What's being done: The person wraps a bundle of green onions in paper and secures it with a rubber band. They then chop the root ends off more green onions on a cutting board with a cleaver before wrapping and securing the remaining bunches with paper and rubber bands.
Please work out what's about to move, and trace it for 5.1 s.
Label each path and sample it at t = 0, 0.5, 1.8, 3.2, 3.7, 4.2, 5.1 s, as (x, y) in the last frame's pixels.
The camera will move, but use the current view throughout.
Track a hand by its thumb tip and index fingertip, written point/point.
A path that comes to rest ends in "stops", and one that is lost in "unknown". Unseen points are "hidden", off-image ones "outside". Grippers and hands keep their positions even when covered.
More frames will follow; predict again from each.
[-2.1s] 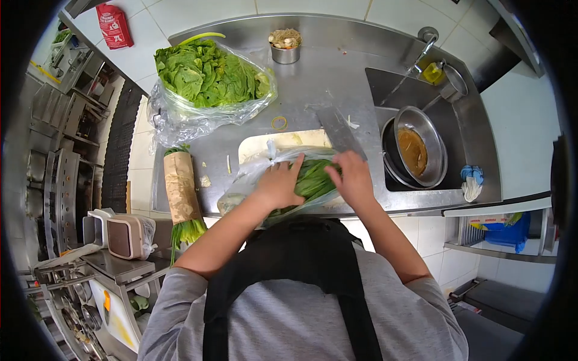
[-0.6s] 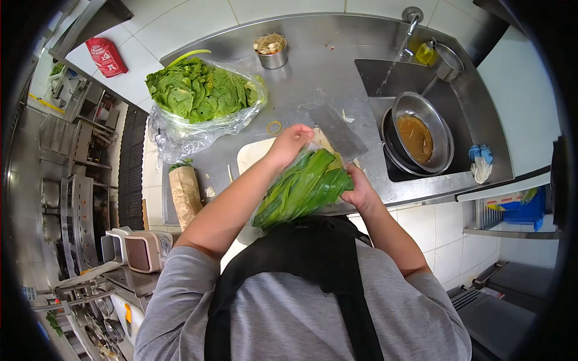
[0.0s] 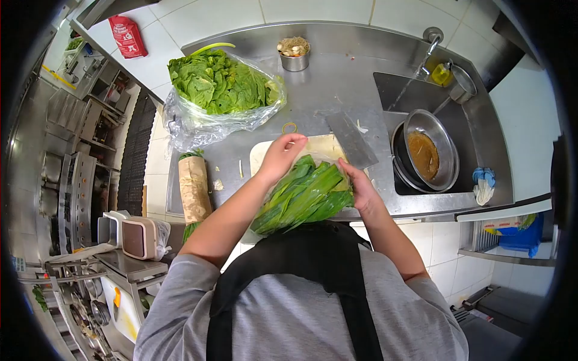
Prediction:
bunch of green onions: (300, 194) (269, 175) (182, 162) (262, 173) (264, 170) (269, 170) (271, 180)
clear plastic bag: (291, 188) (274, 201) (335, 111) (359, 98) (343, 42) (363, 110) (363, 110)
steel cleaver: (352, 141) (352, 141) (352, 141) (352, 141) (352, 141) (346, 141) (329, 163)
left hand: (308, 150)/(311, 146) (285, 193)/(273, 145) (136, 168)/(143, 145) (263, 185)/(279, 193) (306, 204)/(312, 193) (311, 200)/(305, 185) (321, 184)/(313, 147)
right hand: (338, 159)/(325, 163) (310, 123)/(289, 115) (401, 115)/(392, 102) (361, 101)/(360, 100) (356, 36)/(362, 43) (358, 186)/(365, 161) (357, 201)/(361, 188)

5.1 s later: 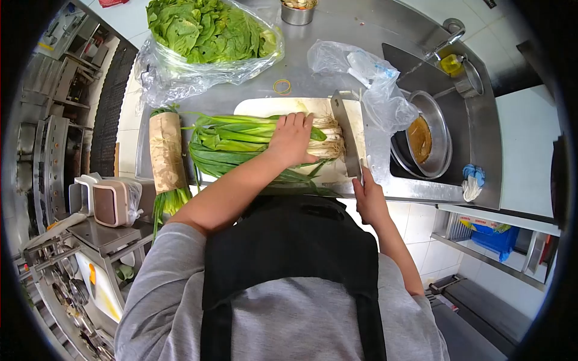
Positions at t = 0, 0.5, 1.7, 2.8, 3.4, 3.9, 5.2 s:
steel cleaver: (349, 143) (341, 142) (344, 124) (375, 148) (344, 177) (350, 176) (369, 168)
left hand: (314, 155)/(310, 111) (315, 155)/(310, 112) (314, 146)/(308, 108) (321, 147)/(318, 123) (317, 142)/(314, 122) (317, 141)/(314, 117) (315, 140)/(320, 123)
right hand: (354, 180)/(359, 166) (360, 182)/(363, 167) (353, 157)/(354, 156) (369, 193)/(376, 164) (359, 233)/(364, 192) (360, 220)/(367, 186) (374, 211)/(378, 178)

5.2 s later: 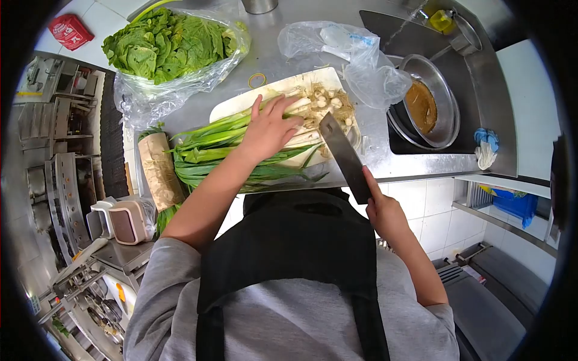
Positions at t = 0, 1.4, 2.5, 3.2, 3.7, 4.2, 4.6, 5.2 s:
bunch of green onions: (235, 144) (231, 144) (238, 145) (233, 149) (229, 151) (220, 154) (208, 164) (208, 162)
steel cleaver: (346, 161) (345, 136) (334, 130) (346, 126) (346, 126) (344, 125) (293, 139) (278, 155)
left hand: (296, 132)/(297, 113) (294, 140)/(277, 95) (242, 57)/(246, 50) (282, 189)/(285, 156) (270, 168)/(260, 156) (244, 165)/(222, 112) (245, 166)/(234, 123) (247, 165)/(237, 125)
right hand: (373, 199)/(371, 162) (364, 180)/(363, 142) (358, 168)/(356, 131) (363, 163)/(367, 127) (361, 164)/(366, 127) (360, 165)/(364, 127) (318, 184)/(318, 142) (302, 201)/(299, 160)

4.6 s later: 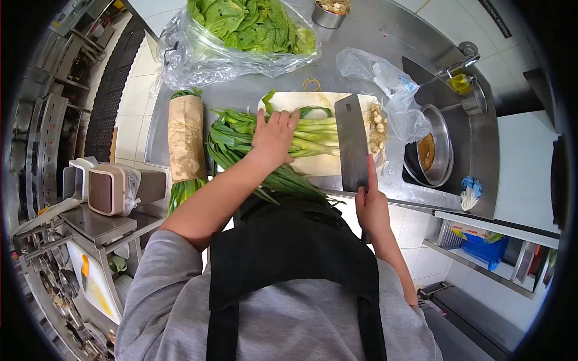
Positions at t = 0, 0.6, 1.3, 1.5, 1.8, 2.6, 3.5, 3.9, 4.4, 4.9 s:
steel cleaver: (352, 146) (336, 156) (317, 149) (309, 139) (305, 131) (362, 155) (395, 147) (396, 148) (401, 157) (381, 147)
bunch of cut white onion stalks: hidden hidden hidden hidden (329, 135) (329, 135) (347, 148) (354, 80) (325, 80) (325, 80)
left hand: (289, 159)/(293, 115) (291, 158)/(291, 118) (291, 156)/(286, 115) (291, 155)/(284, 116) (291, 156)/(283, 118) (315, 155)/(308, 105) (342, 155)/(355, 121) (356, 92)/(350, 65) (336, 134)/(338, 125) (352, 92)/(358, 70)
right hand: (362, 189)/(374, 154) (345, 201)/(356, 165) (338, 188)/(337, 141) (329, 179)/(326, 133) (320, 177)/(320, 137) (371, 201)/(384, 169) (403, 186)/(411, 158) (403, 187)/(412, 159) (407, 195)/(416, 168) (393, 185)/(400, 156)

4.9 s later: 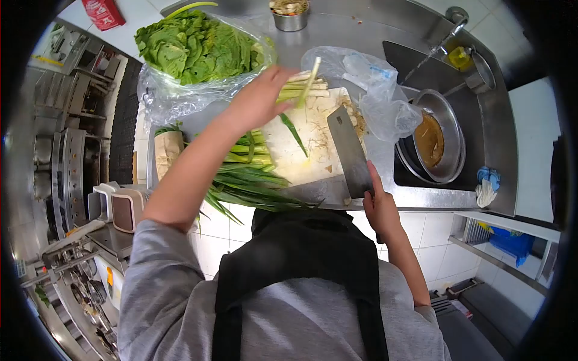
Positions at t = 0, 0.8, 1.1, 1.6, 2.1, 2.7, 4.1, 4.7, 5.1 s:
steel cleaver: (350, 153) (329, 107) (324, 108) (285, 126) stops
brown paper sheet: hidden hidden hidden hidden hidden hidden (209, 49) (211, 66) (224, 50)
left hand: (290, 104)/(293, 77) (233, 157)/(232, 135) (184, 169)/(173, 149) (150, 205)/(137, 192) (149, 247)/(137, 241) (146, 246)/(132, 239) (253, 157)/(241, 114) (255, 192)/(260, 176) (250, 197)/(248, 181)
right hand: (369, 195)/(374, 160) (332, 147)/(330, 116) (306, 160)/(306, 132) unknown

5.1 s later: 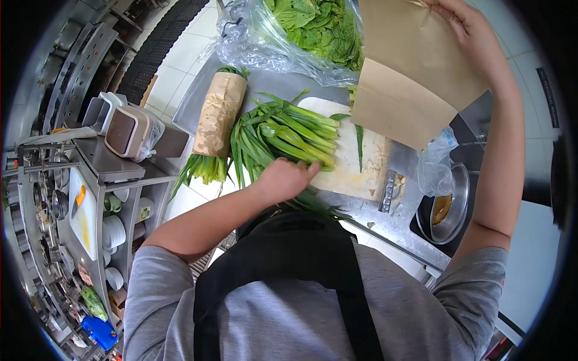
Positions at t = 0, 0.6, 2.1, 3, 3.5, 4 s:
bunch of green onions: (282, 143) (280, 142) (122, 144) (299, 77) (300, 100) (316, 124)
brown paper sheet: (415, 68) (450, 104) (264, 95) (264, 95) (291, 80) (302, 90)
left hand: (300, 186)/(303, 169) (309, 167)/(340, 124) (50, 151)/(52, 128) (216, 47)/(217, 43) (227, 76)/(217, 84) (251, 101)/(248, 106)
right hand: (434, 11)/(432, 8) (512, 52)/(499, 37) outside (296, 90)/(267, 30) (278, 168)/(277, 149) (309, 180)/(308, 166)

